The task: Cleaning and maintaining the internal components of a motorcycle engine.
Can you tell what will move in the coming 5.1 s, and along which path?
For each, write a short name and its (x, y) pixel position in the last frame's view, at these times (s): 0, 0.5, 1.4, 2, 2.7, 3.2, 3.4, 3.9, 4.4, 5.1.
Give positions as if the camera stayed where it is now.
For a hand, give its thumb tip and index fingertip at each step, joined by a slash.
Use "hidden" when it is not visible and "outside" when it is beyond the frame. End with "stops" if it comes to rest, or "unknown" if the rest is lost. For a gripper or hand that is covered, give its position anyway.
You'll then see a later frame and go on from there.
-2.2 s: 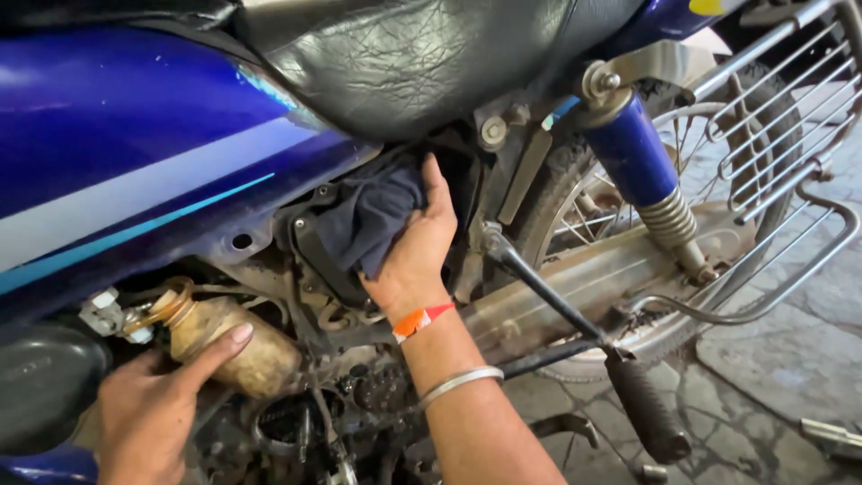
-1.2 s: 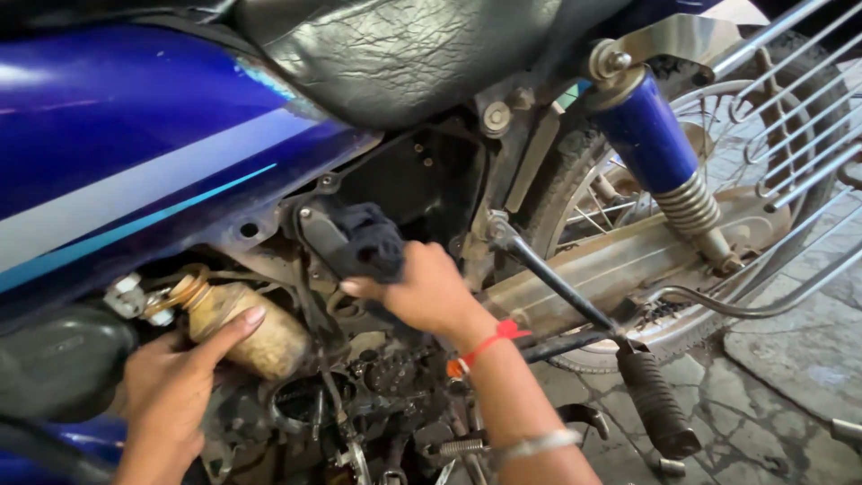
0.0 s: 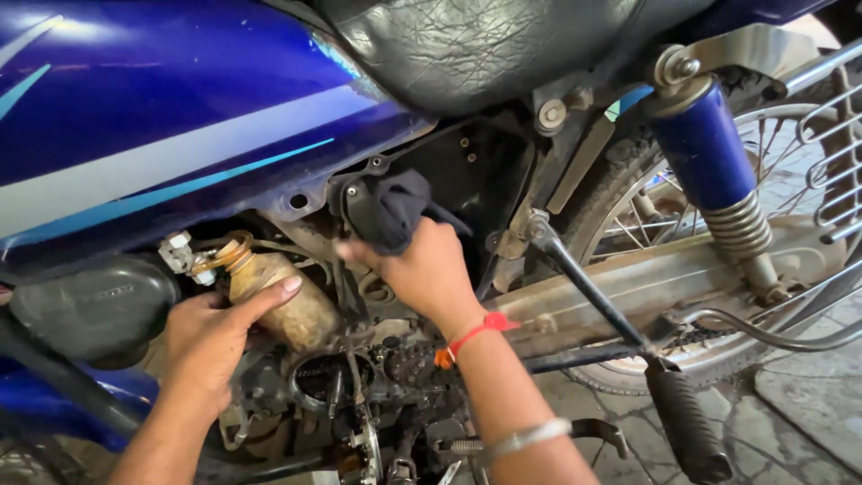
dark blue cleaning rag: (396, 210) (439, 179) (500, 283) (515, 290) (511, 292) (577, 449) (659, 335) (504, 319) (537, 324) (485, 345)
stained yellowish open plastic bottle: (280, 298) (282, 293) (289, 299) (296, 298) (298, 292) (301, 291) (297, 294) (293, 293) (299, 284) (307, 287)
left hand: (287, 289)/(277, 288) (288, 288)/(279, 289) (297, 293)/(290, 287) (301, 292)/(291, 285) (304, 285)/(296, 284) (308, 289)/(296, 283) (303, 289)/(294, 284) (299, 283)/(286, 283) (305, 276)/(296, 274) (311, 282)/(299, 278)
right hand: (345, 252)/(378, 231) (478, 243)/(483, 222) (490, 322)/(472, 269) (498, 323)/(502, 276) (497, 318)/(497, 286) outside/(540, 430) (608, 341)/(597, 314) (503, 301)/(493, 259) (500, 251)/(500, 230) (435, 281)/(434, 265)

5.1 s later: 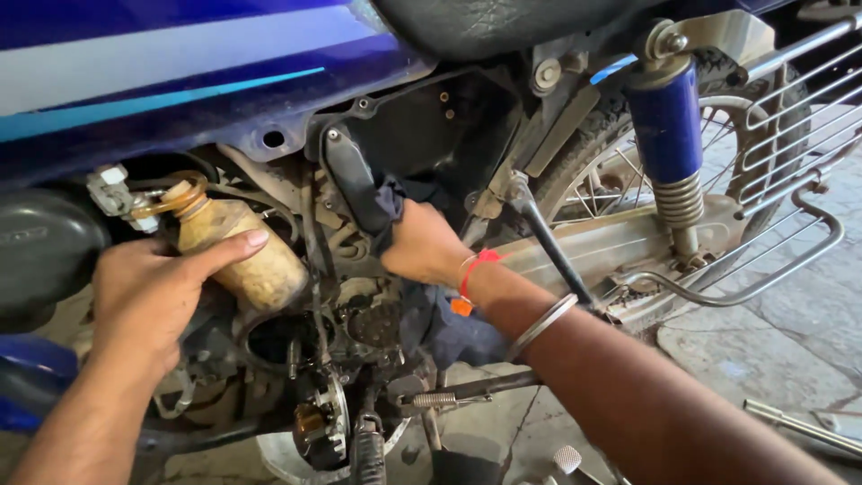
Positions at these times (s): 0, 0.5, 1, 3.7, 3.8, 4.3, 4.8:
dark blue cleaning rag: (438, 317) (386, 197) (415, 276) (504, 167) (490, 151) (369, 208) (356, 207)
stained yellowish open plastic bottle: (242, 251) (242, 250) (236, 252) (155, 251) (150, 250) (178, 250) (208, 251)
left hand: (249, 244)/(230, 240) (252, 242)/(237, 246) (248, 244)/(233, 246) (142, 236)/(119, 249) (179, 236)/(150, 249) (186, 239)/(181, 245) (224, 245)/(195, 263)
right hand: (388, 249)/(386, 232) (434, 200)/(404, 150) (456, 268)/(454, 253) (512, 146)/(529, 110) (520, 163)/(538, 91) (400, 251)/(391, 225) (373, 259)/(365, 227)

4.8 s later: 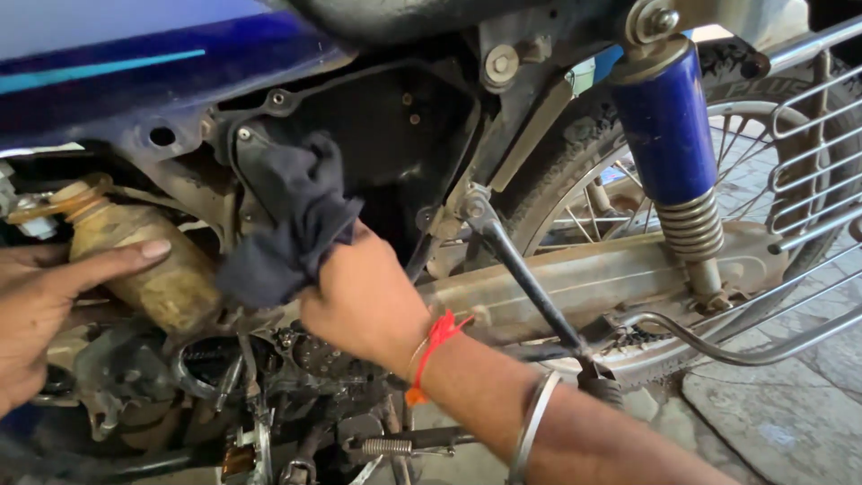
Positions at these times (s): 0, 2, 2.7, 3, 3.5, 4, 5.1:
dark blue cleaning rag: (294, 222) hidden (379, 268) (383, 271) (437, 363) (441, 273) (405, 152)
stained yellowish open plastic bottle: (146, 263) (163, 268) (173, 268) (167, 270) (135, 279) (118, 292) (123, 292)
left hand: (157, 258)/(137, 274) (168, 266)/(156, 277) (176, 265)/(171, 273) (172, 265)/(162, 274) (146, 271)/(149, 258) (133, 283)/(130, 263) (134, 281)/(136, 268)
right hand: (312, 286)/(304, 247) outside/(421, 455) (385, 243)/(379, 233) (426, 275)/(413, 267) (475, 288)/(460, 256) (426, 252)/(428, 244) (411, 220)/(391, 170)

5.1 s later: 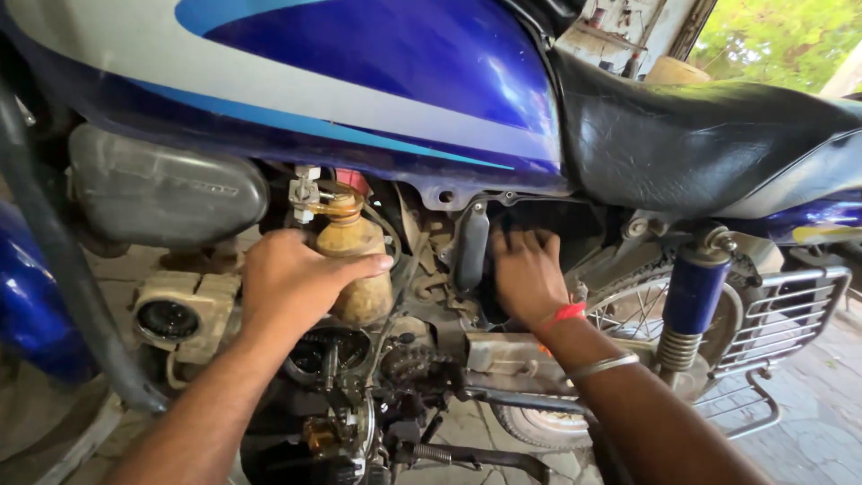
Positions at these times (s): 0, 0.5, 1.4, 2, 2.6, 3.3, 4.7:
dark blue cleaning rag: (519, 222) (504, 258) (540, 254) (520, 255) (526, 227) (450, 241) hidden
right hand: (507, 269)/(501, 230) (523, 280)/(540, 226) (592, 283)/(593, 273) (551, 239)/(546, 244) (506, 243)/(505, 230) (469, 277)/(474, 209) (372, 479)/(392, 456)

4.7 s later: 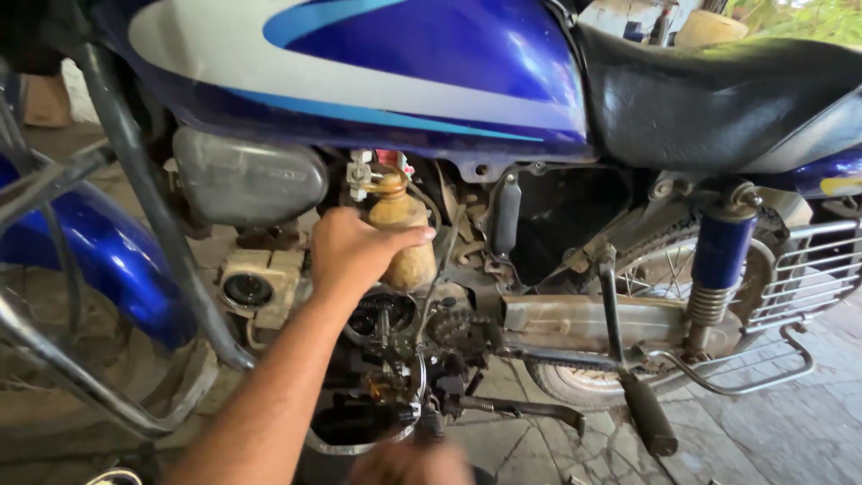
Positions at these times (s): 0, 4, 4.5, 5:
left hand: (428, 233)/(399, 223) outside outside outside

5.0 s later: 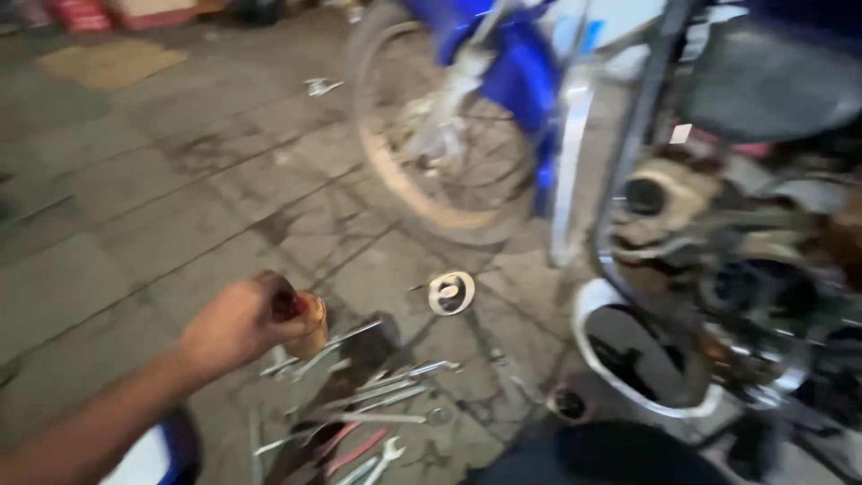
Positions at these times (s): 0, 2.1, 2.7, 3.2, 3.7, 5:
stained yellowish open plastic bottle: hidden (819, 229) (818, 220) (843, 245) (830, 267) hidden
orange squeeze bottle with red cap: (303, 325) hidden hidden outside outside outside
left hand: (309, 324)/(289, 304) outside outside/(793, 230) outside/(842, 217) outside/(834, 223) unknown
right hand: (773, 221)/(831, 203) (771, 250)/outside (801, 273)/(859, 238) outside outside outside

